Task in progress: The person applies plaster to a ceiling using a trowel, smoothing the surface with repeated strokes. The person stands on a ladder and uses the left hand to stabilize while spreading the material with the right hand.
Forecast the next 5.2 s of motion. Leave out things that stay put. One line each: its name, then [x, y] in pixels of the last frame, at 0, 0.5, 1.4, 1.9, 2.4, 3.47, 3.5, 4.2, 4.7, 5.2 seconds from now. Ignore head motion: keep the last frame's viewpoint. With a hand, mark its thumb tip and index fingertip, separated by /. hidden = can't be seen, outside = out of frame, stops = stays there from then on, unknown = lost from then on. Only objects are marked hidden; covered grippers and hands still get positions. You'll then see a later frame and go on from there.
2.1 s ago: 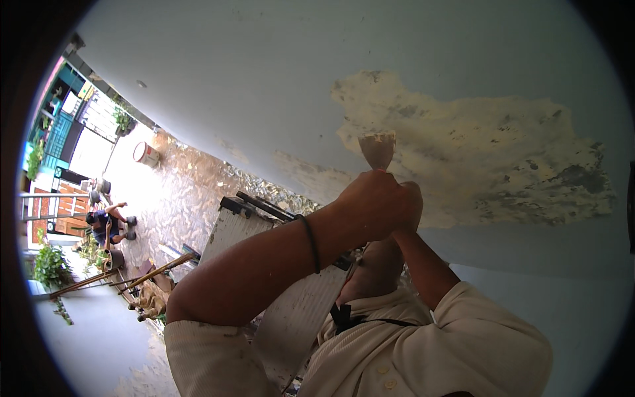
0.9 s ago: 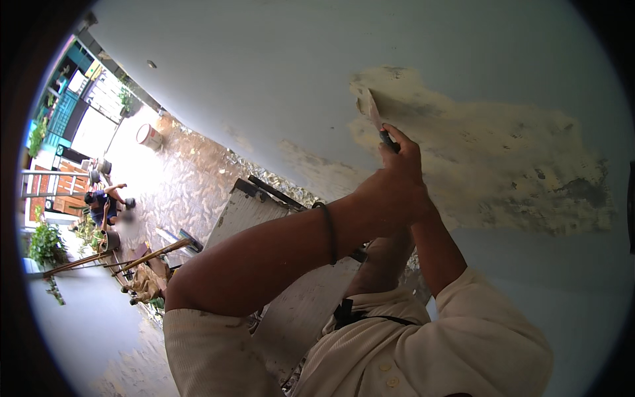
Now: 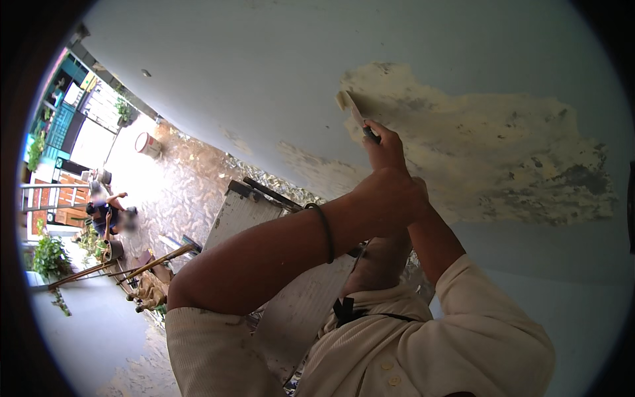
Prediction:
metal putty knife with red and black handle: [358, 117] [337, 115] [364, 129] [357, 127] [345, 125] [354, 142] [357, 142] [351, 112] [342, 110] [349, 108]
left hand: [391, 210]/[394, 207] [389, 212]/[392, 206] [388, 203]/[388, 194] [393, 211]/[395, 203] [387, 218]/[388, 209] [388, 214]/[389, 206] [388, 212]/[390, 204] [393, 215]/[394, 208] [388, 216]/[388, 208] [384, 218]/[384, 210]
right hand: [364, 139]/[366, 123] [345, 131]/[347, 117] [367, 148]/[369, 136] [364, 141]/[366, 132] [353, 141]/[356, 133] [355, 152]/[358, 143] [360, 155]/[363, 146] [360, 132]/[361, 124] [349, 130]/[352, 119] [354, 129]/[356, 119]

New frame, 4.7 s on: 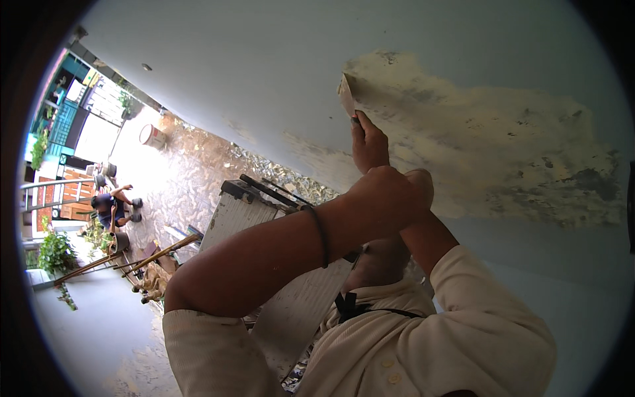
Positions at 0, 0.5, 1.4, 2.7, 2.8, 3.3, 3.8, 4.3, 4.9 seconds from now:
metal putty knife with red and black handle: [348, 101] [355, 99] [353, 98] [293, 122] [319, 150] [361, 123] [353, 111] [339, 103] [341, 100]
right hand: [355, 122]/[358, 111] [360, 121]/[362, 111] [358, 119]/[361, 109] [306, 136]/[305, 128] [329, 160]/[328, 150] [367, 144]/[368, 131] [360, 129]/[361, 120] [346, 119]/[349, 111] [347, 119]/[345, 115]

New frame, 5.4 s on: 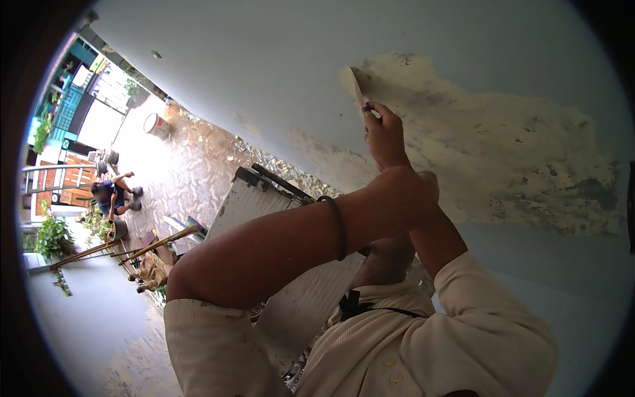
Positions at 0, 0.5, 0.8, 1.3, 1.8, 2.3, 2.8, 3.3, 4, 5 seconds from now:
metal putty knife with red and black handle: [359, 94] [346, 97] [354, 111] [357, 117] [360, 114] [360, 107] [369, 132] [358, 123] [355, 126] [361, 127]
left hand: [403, 210]/[407, 201] [401, 213]/[404, 207] [400, 213]/[402, 208] [393, 214]/[396, 206] [394, 217]/[398, 207] [398, 213]/[401, 206] [399, 208]/[399, 200] [387, 215]/[387, 211] [391, 211]/[398, 197] [390, 217]/[390, 211]
right hand: [364, 113]/[362, 109] [352, 111]/[350, 107] [361, 125]/[360, 121] [362, 131]/[365, 126] [366, 131]/[367, 125] [364, 124]/[364, 122] [373, 147]/[377, 143] [363, 138]/[366, 134] [360, 137]/[363, 135] [367, 139]/[371, 136]

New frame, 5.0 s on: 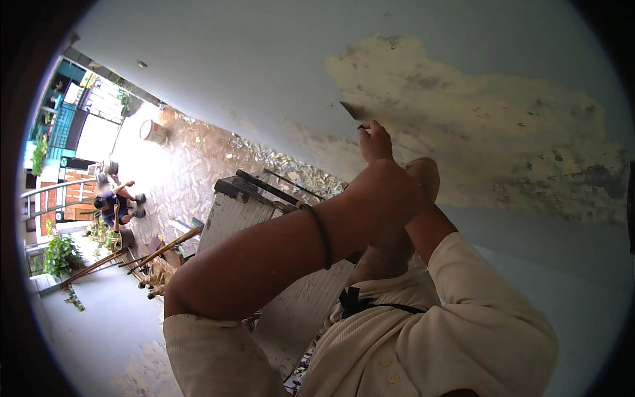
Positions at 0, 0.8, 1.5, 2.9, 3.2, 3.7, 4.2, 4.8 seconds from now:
metal putty knife with red and black handle: [353, 116] [391, 106] [413, 89] [438, 94] [445, 90] [424, 105] [417, 55] [445, 87]
left hand: [386, 211]/[386, 205] [380, 207]/[378, 202] stops
right hand: [360, 128]/[364, 125] [396, 137]/[391, 129] [412, 114]/[398, 122] [435, 119]/[421, 126] [443, 116]/[429, 126] [416, 132]/[413, 137] [412, 86]/[403, 96] [445, 113]/[427, 121]

